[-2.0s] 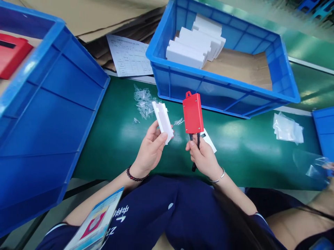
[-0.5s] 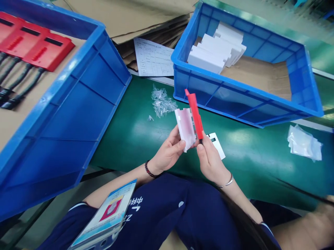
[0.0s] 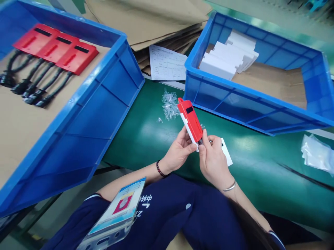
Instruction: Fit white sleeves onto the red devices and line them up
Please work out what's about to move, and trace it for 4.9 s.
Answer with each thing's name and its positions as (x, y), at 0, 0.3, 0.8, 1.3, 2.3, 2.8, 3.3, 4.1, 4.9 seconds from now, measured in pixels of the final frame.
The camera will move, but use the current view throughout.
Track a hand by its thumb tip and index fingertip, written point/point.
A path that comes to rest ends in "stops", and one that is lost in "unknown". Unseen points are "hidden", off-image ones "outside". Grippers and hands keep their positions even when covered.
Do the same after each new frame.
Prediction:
red device with black cables: (192, 122) (189, 122) (179, 117) (185, 122) (199, 134) (207, 128) (209, 136) (208, 137) (207, 138)
plain white back sleeve half: (188, 128) (183, 124) (181, 117) (187, 122) (201, 135) (204, 124) hidden hidden hidden
white front sleeve half with window: (225, 153) (225, 153) (213, 148) (224, 158) (212, 154) (213, 135) (210, 136) stops
left hand: (198, 144)/(196, 125) (192, 136)/(189, 117) (175, 119)/(185, 114) (181, 123)/(190, 121) (195, 134)/(203, 133) (202, 127)/(213, 130) (208, 135)/(212, 127) (208, 141)/(212, 131) (201, 148)/(206, 134)
right hand: (199, 146)/(202, 127) (198, 147)/(200, 128) (201, 148)/(207, 136) (225, 150)/(224, 138) (226, 147)/(220, 140) (222, 114)/(220, 114) (209, 114)/(208, 114) (206, 116)/(206, 116) (223, 127)/(216, 127)

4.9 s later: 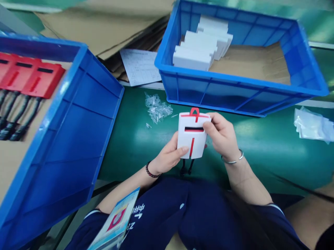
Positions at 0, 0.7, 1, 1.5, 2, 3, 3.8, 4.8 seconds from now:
red device with black cables: (192, 135) (204, 136) (205, 141) (185, 138) (176, 137) (179, 129) (195, 147) (177, 113)
plain white back sleeve half: hidden (206, 140) (205, 142) (185, 134) (181, 136) hidden hidden hidden
white front sleeve half with window: (192, 136) (202, 139) (204, 143) (185, 144) (174, 139) (179, 129) (195, 147) (177, 113)
left hand: (188, 146)/(192, 130) (197, 154)/(202, 138) (198, 155)/(204, 138) (182, 150)/(188, 138) (180, 147)/(184, 143) (178, 139)/(181, 133) (181, 148)/(182, 145) (176, 132)/(168, 126)
right hand: (204, 122)/(199, 122) (219, 130)/(210, 129) (215, 144)/(210, 116) (194, 143)/(196, 132) (176, 150)/(187, 139) (187, 151)/(192, 141) (202, 131)/(199, 127) (203, 136)/(203, 139)

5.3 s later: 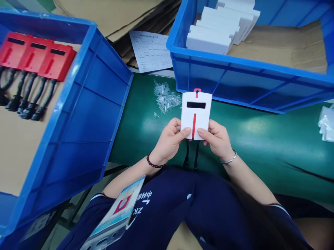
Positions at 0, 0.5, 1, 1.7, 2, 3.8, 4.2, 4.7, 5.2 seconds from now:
red device with black cables: (196, 116) (197, 121) (192, 123) (199, 122) (211, 108) hidden (286, 137) stops
plain white back sleeve half: hidden hidden (194, 124) (204, 114) (210, 109) hidden hidden hidden hidden
white front sleeve half with window: (196, 116) (197, 121) (191, 124) (199, 122) hidden hidden (286, 137) stops
red device with black cables: (57, 61) (57, 61) (57, 61) (57, 61) (57, 61) outside (202, 110) (193, 112) (191, 125)
left hand: (193, 129)/(185, 128) (193, 125)/(190, 123) (192, 123)/(194, 123) (194, 121)/(187, 122) (199, 126)/(206, 124) (17, 134)/outside (192, 145)/(191, 121) (190, 142)/(187, 123) (196, 137)/(197, 126)
right hand: (198, 129)/(200, 133) (203, 119)/(209, 128) (205, 118)/(200, 120) (207, 110)/(207, 113) (197, 130)/(201, 144) (218, 154)/(216, 137) (175, 141)/(177, 102) (191, 124)/(192, 117) (202, 118)/(202, 119)

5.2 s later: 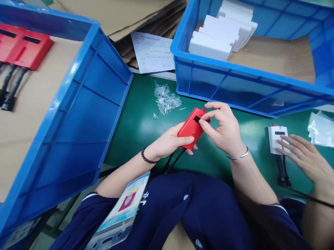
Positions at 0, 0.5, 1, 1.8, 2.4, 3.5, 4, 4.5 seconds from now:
red device with black cables: (192, 128) (193, 132) (193, 131) (163, 118) (235, 112) (280, 118) (254, 116) (236, 116)
plain white back sleeve half: hidden hidden hidden hidden hidden (209, 124) (199, 120) (180, 128)
white front sleeve half with window: hidden hidden hidden hidden hidden (210, 119) (202, 117) (185, 121)
left hand: (198, 139)/(198, 128) (200, 144)/(198, 132) (200, 143)/(197, 133) (171, 123)/(170, 117) (206, 60)/(208, 56) (195, 128)/(196, 123) (192, 114)/(192, 113) (184, 121)/(180, 114)
right hand: (204, 121)/(203, 122) (198, 126)/(200, 127) (198, 126)/(199, 127) (204, 118)/(204, 119) (208, 141)/(197, 141) (228, 122)/(223, 122) (220, 124)/(212, 126) unknown

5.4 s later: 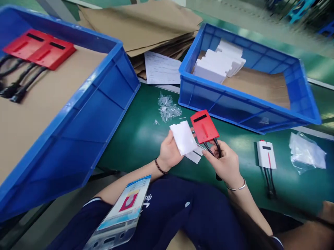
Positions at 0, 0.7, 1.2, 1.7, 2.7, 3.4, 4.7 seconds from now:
red device with black cables: (204, 126) (172, 128) (160, 125) (187, 135) (194, 136) (200, 139) (182, 134)
plain white back sleeve half: (183, 138) (170, 130) (159, 125) (185, 135) hidden hidden (183, 134)
white front sleeve half with window: (195, 155) (195, 155) (193, 147) (204, 132) (195, 136) (200, 139) (180, 135)
left hand: (170, 129)/(187, 126) (156, 121)/(178, 119) (145, 114)/(168, 114) (181, 126)/(196, 128) (193, 136)/(197, 128) (200, 149)/(198, 144) (178, 138)/(180, 136)
right hand: (203, 150)/(208, 148) (184, 155)/(185, 144) (194, 154)/(192, 138) (208, 131)/(216, 114) (197, 132)/(202, 119) (210, 133)/(204, 122) (183, 147)/(192, 152)

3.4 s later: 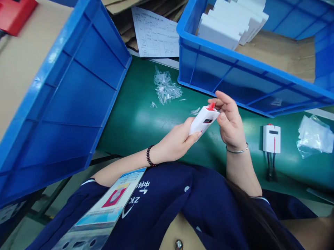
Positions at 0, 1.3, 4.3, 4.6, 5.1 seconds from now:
red device with black cables: (204, 121) (179, 117) (252, 135) stops
white front sleeve half with window: (204, 122) (178, 118) (252, 135) stops
red device with black cables: (15, 14) (15, 14) hidden (160, 107) (178, 104)
left hand: (203, 133)/(201, 128) (177, 120)/(180, 118) unknown
right hand: (216, 114)/(209, 102) (184, 130)/(194, 136) unknown

